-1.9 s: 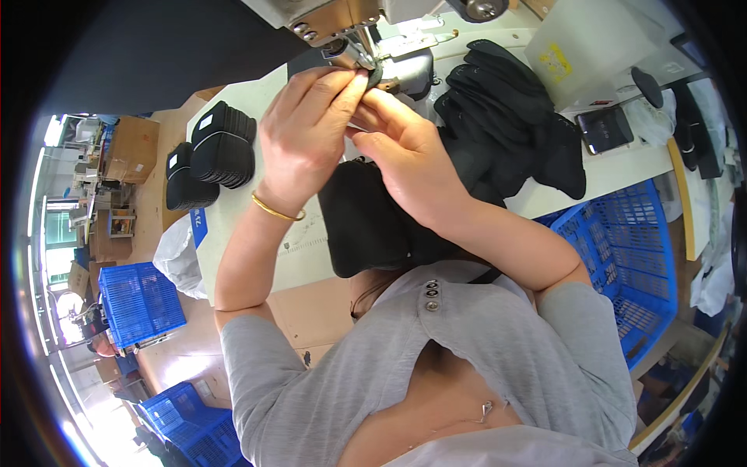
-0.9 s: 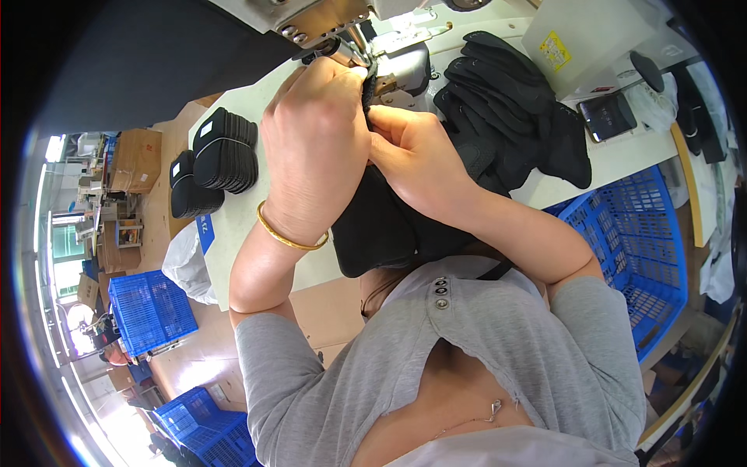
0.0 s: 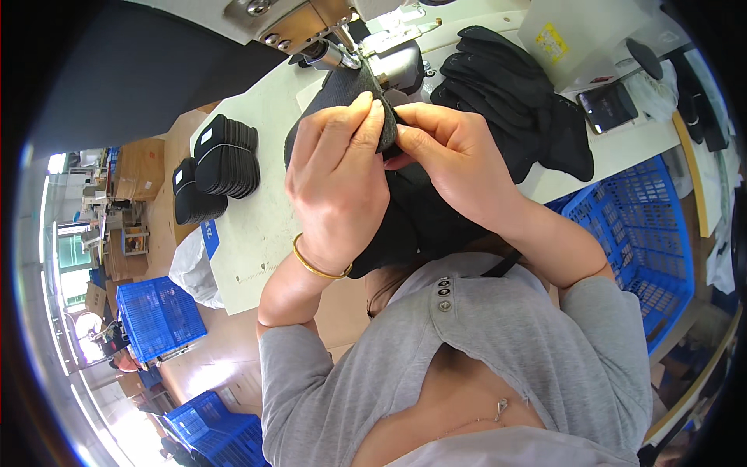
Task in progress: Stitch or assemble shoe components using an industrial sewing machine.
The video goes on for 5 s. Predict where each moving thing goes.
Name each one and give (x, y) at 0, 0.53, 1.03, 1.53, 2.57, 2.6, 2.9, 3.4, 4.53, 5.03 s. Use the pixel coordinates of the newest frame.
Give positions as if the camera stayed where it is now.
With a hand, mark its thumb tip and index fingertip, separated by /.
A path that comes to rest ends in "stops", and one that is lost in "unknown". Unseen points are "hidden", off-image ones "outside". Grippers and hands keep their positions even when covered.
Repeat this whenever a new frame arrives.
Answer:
black padded shoe piece: (348, 93) (336, 88) (337, 93) (320, 85) (317, 66) (318, 67) (310, 66) (328, 81) (328, 76) (347, 116)
left hand: (365, 143)/(377, 104) (371, 130)/(379, 95) (350, 111)/(366, 80) (358, 124)/(368, 96) (341, 104)/(350, 77) (343, 104)/(352, 77) (348, 96)/(353, 81) (321, 125)/(341, 81) (363, 120)/(366, 100) (323, 124)/(295, 92)
right hand: (397, 127)/(387, 145) (398, 114)/(375, 121) (381, 100)/(364, 115) (375, 115)/(359, 135) (353, 120)/(331, 93) (353, 121)/(332, 93) (363, 121)/(338, 97) (374, 121)/(348, 99) (370, 115)/(366, 125) (407, 94)/(394, 101)

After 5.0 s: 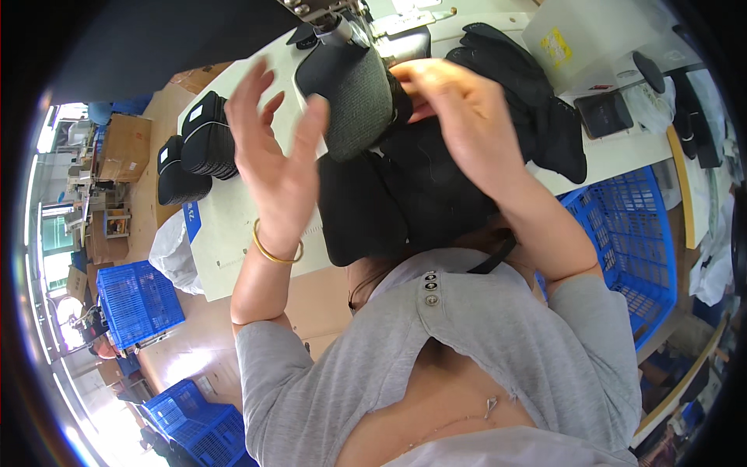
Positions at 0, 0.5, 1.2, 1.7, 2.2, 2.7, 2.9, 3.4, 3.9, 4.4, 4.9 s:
black padded shoe piece: (360, 210) (360, 210) (308, 180) (326, 155) (326, 141) (325, 86) (325, 77) (329, 74) (343, 57) (338, 50) (351, 45)
black fabric shoe panel: (438, 181) (427, 182) (403, 134) (339, 105) (348, 106) hidden hidden hidden hidden hidden hidden
left hand: (324, 100)/(297, 66) (285, 55)/(275, 51) (305, 162)/(306, 134) (307, 147)/(292, 120) (306, 128)/(290, 103) (315, 49)/(312, 39) (313, 38)/(308, 35) (310, 37)/(311, 38) (343, 107)/(359, 72) (343, 102)/(364, 72) (348, 100)/(369, 72)
right hand: (413, 78)/(398, 85) (421, 152)/(439, 117) (458, 108)/(446, 92) (406, 166)/(405, 156) (408, 160)/(408, 149) (395, 91)/(380, 110) (390, 71)/(378, 97) (389, 73)/(373, 94) (393, 99)/(373, 90) (377, 104)/(349, 95) (372, 96)/(352, 108)

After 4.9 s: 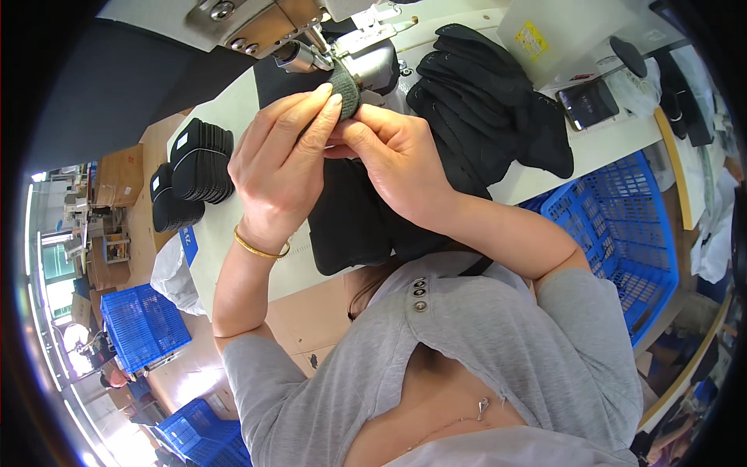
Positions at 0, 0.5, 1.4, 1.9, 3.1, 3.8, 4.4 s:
black padded shoe piece: (306, 79) (295, 78) (273, 75) (329, 77) (318, 102) (312, 94) (291, 93)
left hand: (318, 126)/(334, 97) (309, 126)/(325, 96) (319, 113)/(323, 84) (312, 106)/(315, 96) (339, 152)/(347, 112) (332, 113)/(339, 86) (331, 130)/(340, 104)
right hand: (340, 120)/(323, 133) (332, 133)/(311, 136) (329, 117)/(307, 119) (330, 130)/(314, 128) (367, 136)/(343, 137) (356, 104)/(332, 110) (347, 118)/(326, 133)

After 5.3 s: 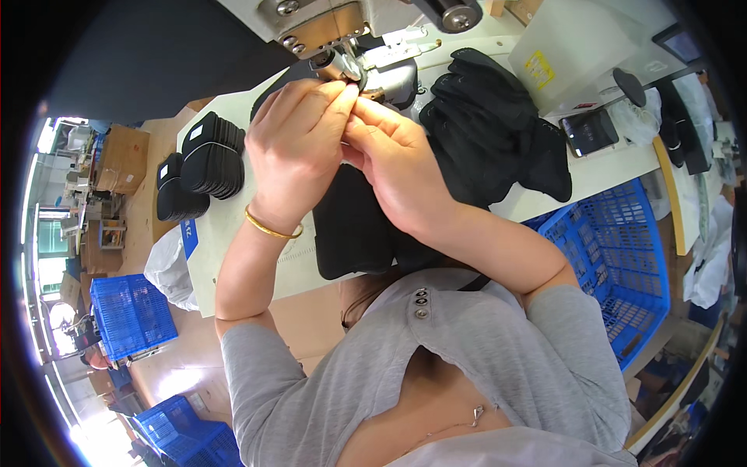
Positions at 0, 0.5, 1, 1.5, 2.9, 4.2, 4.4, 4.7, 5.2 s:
black padded shoe piece: (298, 75) (315, 73) (322, 87) (331, 103) (326, 109) hidden hidden hidden hidden
black padded shoe piece: (354, 226) (354, 226) (354, 226) (354, 226) (354, 226) (333, 198) (298, 180) (317, 177) (319, 149)
left hand: (338, 122)/(351, 88) (352, 113)/(355, 99) (313, 129)/(340, 84) (342, 155)/(348, 122) (304, 75)/(311, 71) (340, 185)/(338, 166) (295, 167)/(285, 150) (295, 167)/(290, 148) (304, 135)/(293, 116)
right hand: (347, 116)/(321, 106) (364, 123)/(337, 107) (370, 122)/(345, 106) (353, 144)/(350, 153) (418, 183)/(448, 142) (377, 148)/(361, 145) (380, 184)/(383, 179) (394, 189)/(395, 181) (395, 160)/(387, 159)

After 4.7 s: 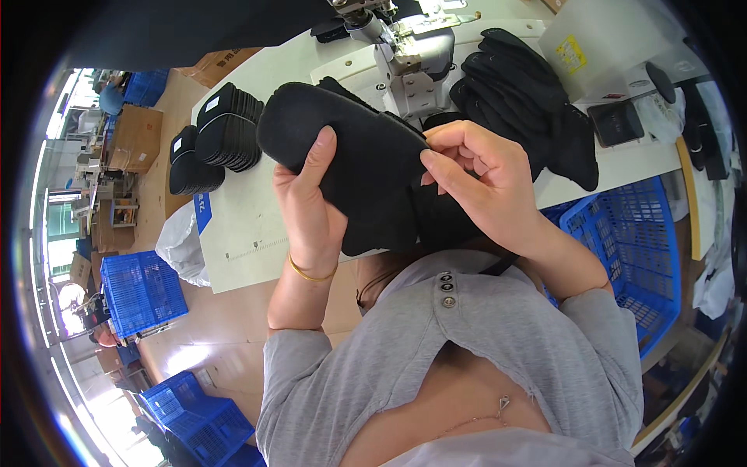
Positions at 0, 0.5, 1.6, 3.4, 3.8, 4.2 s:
black padded shoe piece: (344, 146) (349, 117) (356, 81) (350, 41) (333, 39) (385, 56)
left hand: (318, 136)/(313, 116) (330, 102)/(317, 84) (345, 38)/(347, 37) (356, 84)/(381, 55) (363, 80)/(382, 52) (367, 82)/(371, 71)
right hand: (426, 162)/(427, 155) (429, 132)/(420, 131) (415, 78)/(402, 106) (372, 114)/(359, 64) (382, 111)/(364, 66) (372, 107)/(373, 117)

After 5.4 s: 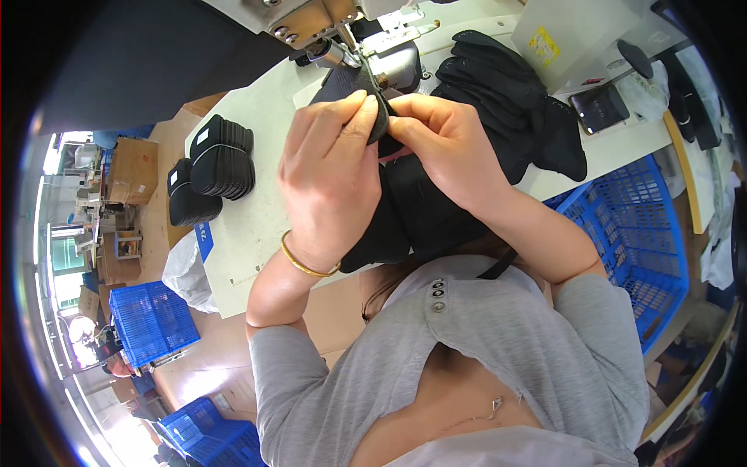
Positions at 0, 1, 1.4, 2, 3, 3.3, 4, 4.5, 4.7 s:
black padded shoe piece: (348, 89) (321, 79) (323, 84) (303, 78) (322, 68) (327, 76) (328, 83) (314, 84) (303, 81)
left hand: (360, 135)/(371, 104) (362, 112)/(369, 83) (352, 117)/(366, 91) (339, 115)/(353, 91) (327, 97)/(339, 73) (326, 112)/(337, 75) (340, 110)/(338, 71) (332, 97)/(338, 70) (340, 103)/(350, 75)
right hand: (388, 118)/(384, 136) (384, 103)/(361, 107) (384, 104)/(360, 105) (367, 130)/(342, 97) (361, 129)/(340, 89) (363, 127)/(343, 92) (381, 131)/(360, 97) (385, 120)/(365, 106) (386, 117)/(365, 104)

